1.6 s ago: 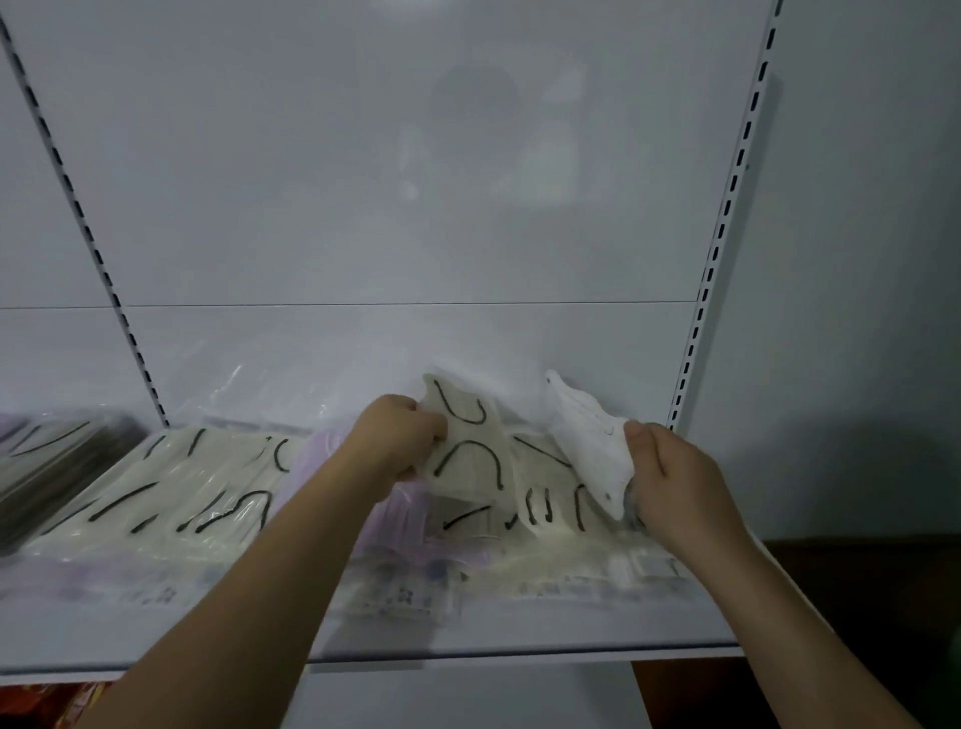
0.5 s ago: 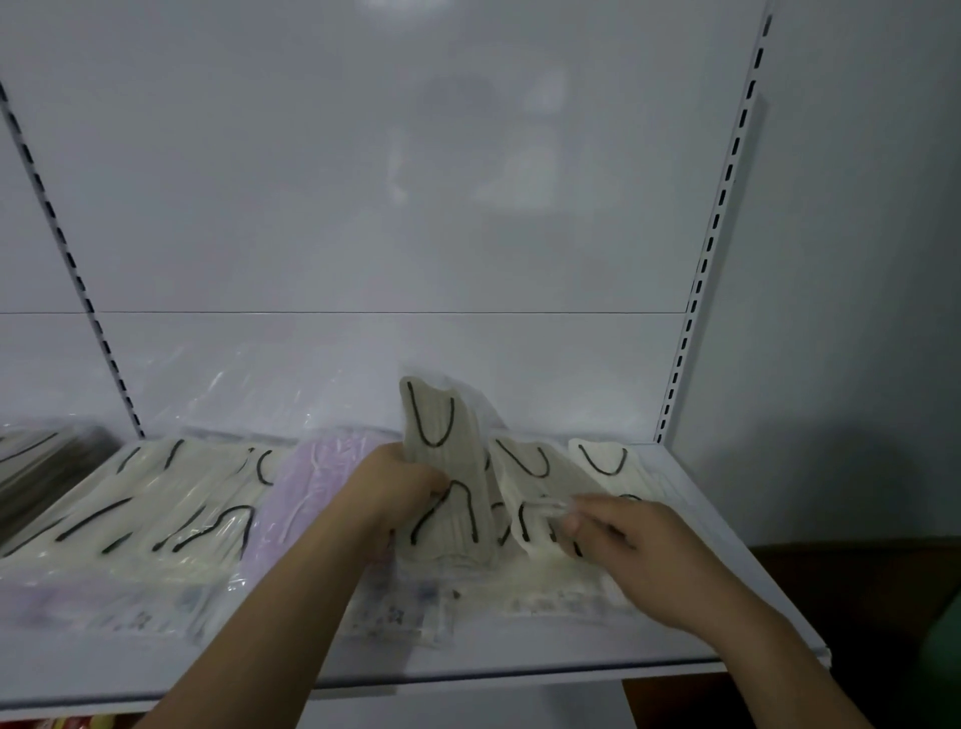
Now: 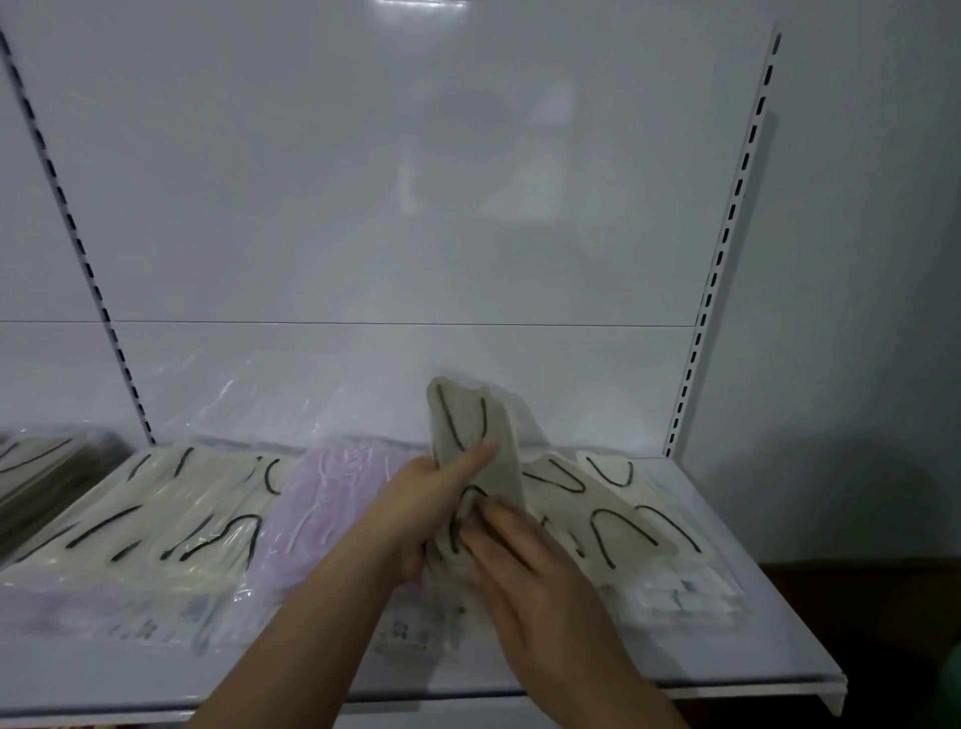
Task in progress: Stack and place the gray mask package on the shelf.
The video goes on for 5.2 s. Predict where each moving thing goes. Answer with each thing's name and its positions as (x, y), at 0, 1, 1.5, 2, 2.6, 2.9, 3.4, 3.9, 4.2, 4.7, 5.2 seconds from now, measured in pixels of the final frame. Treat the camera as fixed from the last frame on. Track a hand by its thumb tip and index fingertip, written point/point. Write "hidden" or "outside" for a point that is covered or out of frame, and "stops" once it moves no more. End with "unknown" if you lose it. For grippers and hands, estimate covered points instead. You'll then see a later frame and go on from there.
bunch of gray mask packages: (475, 466) (441, 456) (333, 463) (354, 471) (307, 478) (308, 480) (318, 480) (321, 480) (351, 477) (354, 449) (474, 449)
left hand: (491, 443)/(496, 476) (457, 424)/(476, 452) (328, 454)/(328, 448) (339, 450)/(356, 460) (303, 462)/(299, 463) (300, 464)/(297, 465) (308, 463)/(306, 461) (315, 461)/(312, 459) (338, 459)/(347, 457) (347, 447)/(354, 440) (448, 435)/(432, 387)
right hand: (471, 562)/(455, 520) (426, 520)/(434, 475) (458, 582)/(462, 551) (436, 490)/(409, 457) (435, 562)/(467, 559) (434, 550)/(477, 563) (470, 506)/(453, 515) (462, 482)/(470, 497) (454, 450)/(454, 450) (379, 540)/(376, 488) (480, 447)/(496, 401)

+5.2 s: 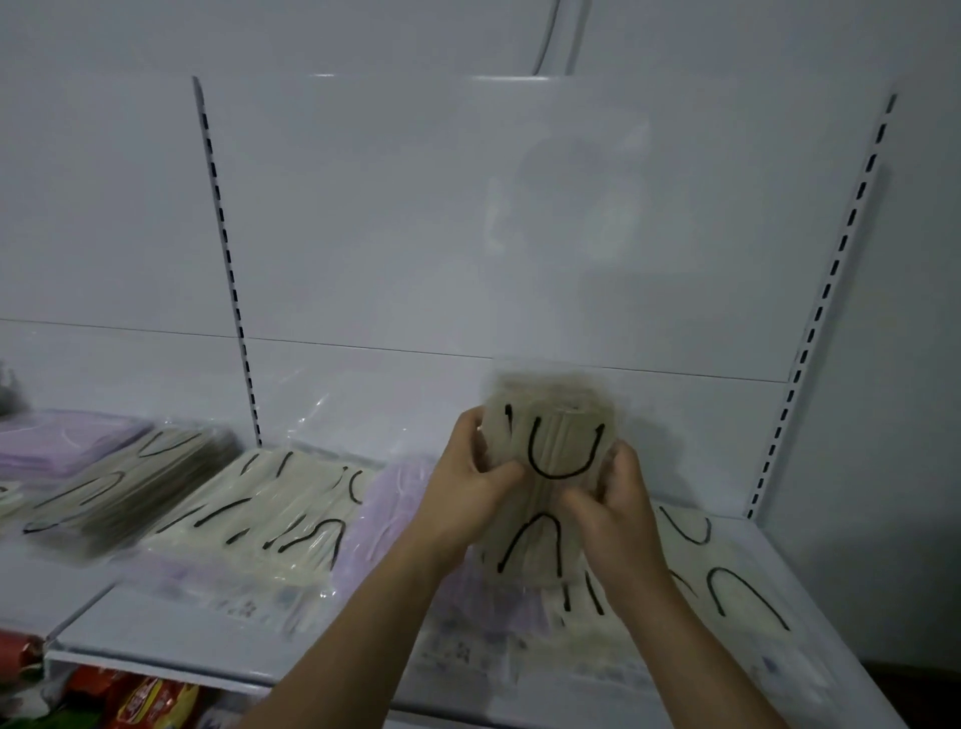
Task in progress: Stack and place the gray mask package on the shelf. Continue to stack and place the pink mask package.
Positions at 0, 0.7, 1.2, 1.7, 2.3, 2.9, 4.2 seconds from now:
bunch of gray mask packages: (547, 484) (516, 433) (155, 467) (110, 441) (141, 460) (112, 464) (101, 456)
bunch of pink mask packages: (393, 526) (393, 526) (393, 526) (393, 526) (393, 526) (393, 526) (425, 524)
left hand: (524, 468)/(511, 420) (478, 412)/(468, 435) (92, 430)/(108, 408) (22, 419)/(61, 432) (99, 448)/(131, 445) (95, 416)/(116, 389) (335, 506)/(355, 508)
right hand: (553, 482)/(571, 440) (509, 439)/(525, 419) (147, 470)/(149, 476) (121, 435)/(130, 445) (117, 453)/(183, 434) (132, 438)/(182, 426) (380, 559)/(412, 515)

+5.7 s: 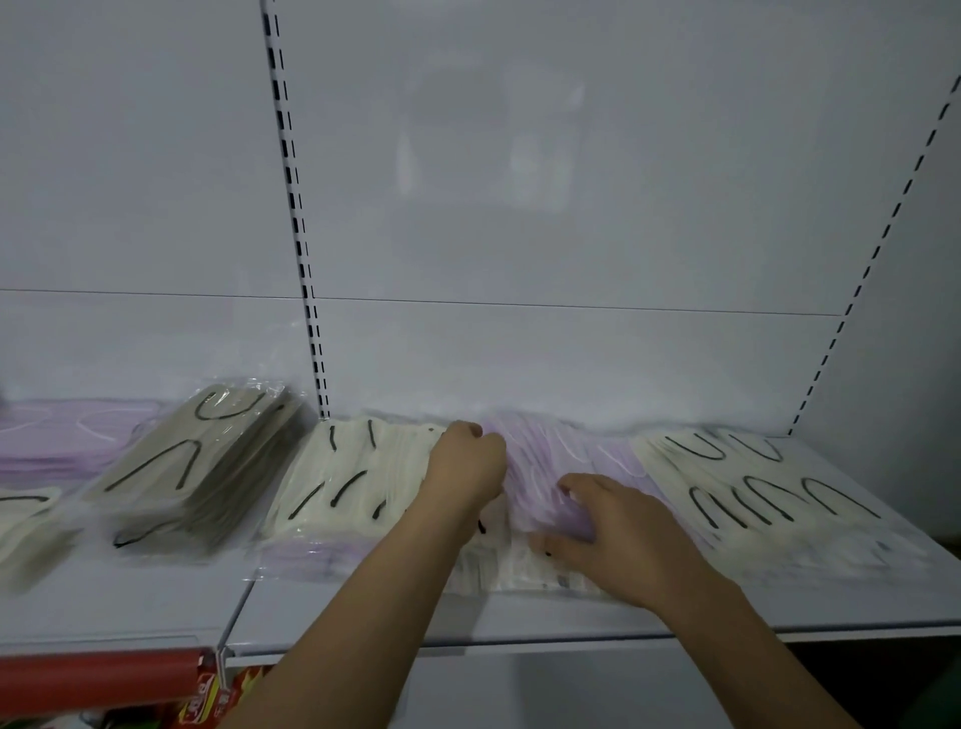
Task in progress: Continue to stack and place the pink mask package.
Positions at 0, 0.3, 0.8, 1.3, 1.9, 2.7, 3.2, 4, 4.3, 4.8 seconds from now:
bunch of pink mask packages: (559, 473) (561, 460) (547, 469) (551, 414) (540, 408) (517, 380) (243, 379) (31, 370) (96, 404) (68, 413)
left hand: (487, 448)/(476, 437) (495, 424)/(498, 446) (542, 463)/(527, 483) (531, 419)/(510, 381) (564, 402)/(533, 370) (512, 379)/(497, 362) (194, 360)/(193, 371) outside outside outside
right hand: (534, 531)/(555, 480) (566, 480)/(582, 509) (543, 538)/(520, 481) (606, 411)/(620, 396) (549, 424)/(567, 378) (524, 416)/(537, 382) (274, 447)/(269, 433) (79, 349)/(116, 318) (149, 381)/(159, 369) (38, 439)/(67, 387)

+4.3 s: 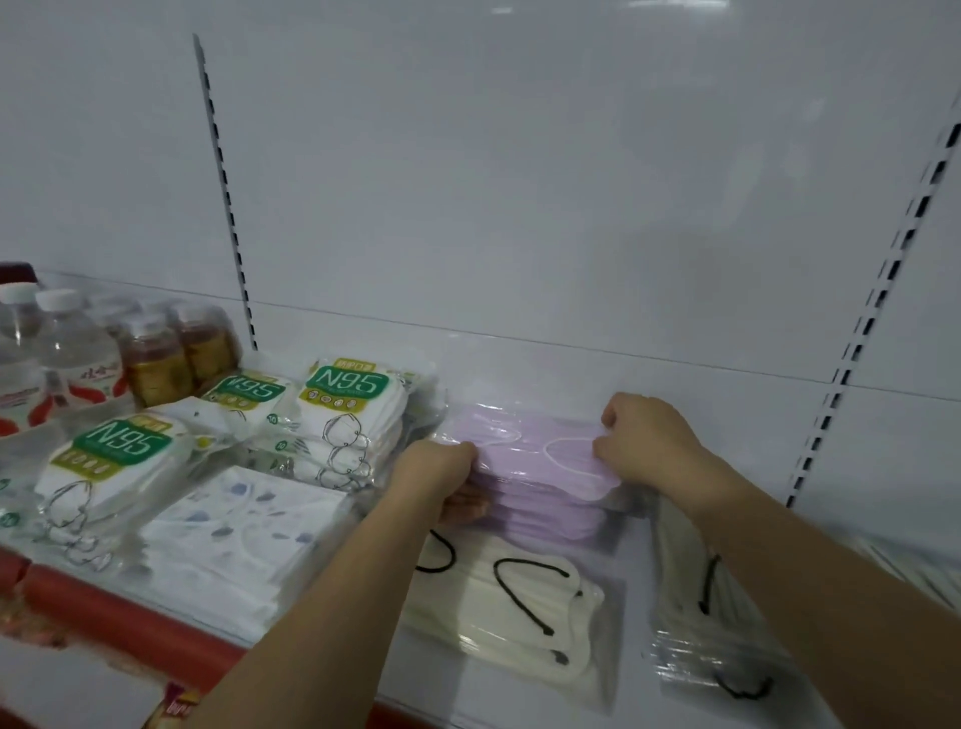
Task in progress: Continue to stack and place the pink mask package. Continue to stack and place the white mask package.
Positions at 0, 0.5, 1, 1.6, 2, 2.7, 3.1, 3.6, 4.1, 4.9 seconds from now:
bunch of pink mask packages: (533, 454) (525, 463) (539, 478) (543, 473) (510, 455) stops
bunch of white mask packages: (939, 639) (939, 639) (939, 639) (939, 639) (939, 639) outside outside outside outside outside
left hand: (473, 462)/(482, 481) (500, 426)/(473, 429) (520, 478)/(527, 431) (525, 497)/(517, 418) (592, 438)/(587, 413) outside/(959, 624) outside/(927, 624) (946, 622)/outside outside (931, 617)/(886, 560)
right hand: (610, 446)/(608, 432) (533, 496)/(533, 439) (543, 473)/(551, 435) (548, 502)/(559, 428) (646, 475)/(660, 433) outside outside outside outside outside

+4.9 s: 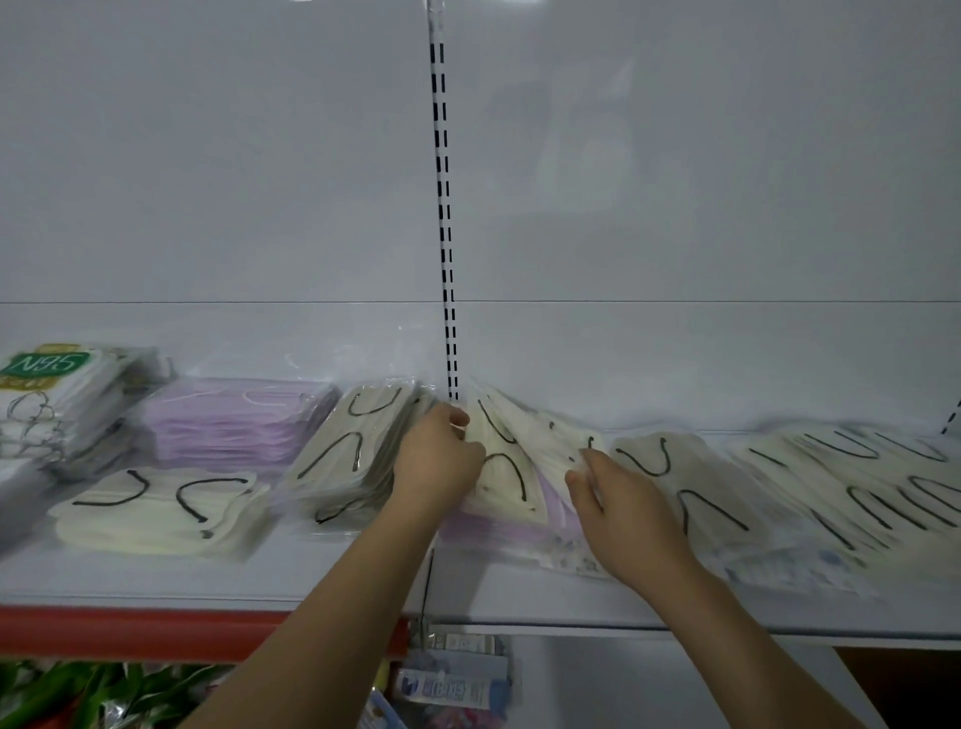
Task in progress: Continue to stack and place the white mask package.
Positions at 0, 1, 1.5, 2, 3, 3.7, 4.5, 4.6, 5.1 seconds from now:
bunch of white mask packages: (533, 454) (544, 442) (541, 449) (566, 391) (606, 435) (343, 405) (225, 470) stops
left hand: (470, 443)/(463, 416) (505, 451)/(495, 456) (561, 442)/(535, 454) (542, 418)/(526, 383) (614, 429)/(584, 407) (303, 399)/(288, 397) (93, 474)/(66, 503) (131, 473)/(111, 454) (155, 514)/(179, 447)
right hand: (576, 465)/(575, 459) (584, 460)/(609, 497) (542, 502)/(532, 468) (568, 417)/(581, 390) (597, 474)/(611, 432) (373, 453)/(383, 426) (253, 448)/(255, 448) (253, 447)/(257, 445) (185, 477)/(217, 464)

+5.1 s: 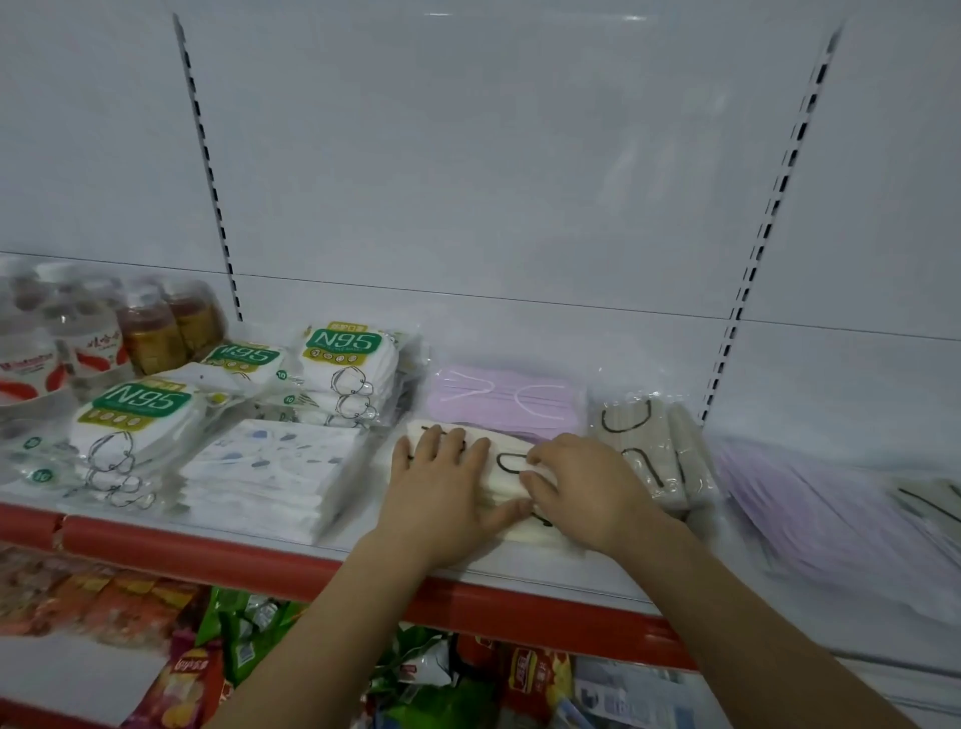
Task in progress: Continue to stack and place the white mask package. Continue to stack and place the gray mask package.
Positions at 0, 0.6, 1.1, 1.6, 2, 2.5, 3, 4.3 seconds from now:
bunch of white mask packages: (488, 463) (454, 457) stops
left hand: (529, 502)/(487, 436) (654, 455)/(631, 425) (947, 531)/(924, 511) outside outside outside outside outside
right hand: (525, 468)/(528, 458) (691, 447)/(684, 429) outside outside outside outside outside outside

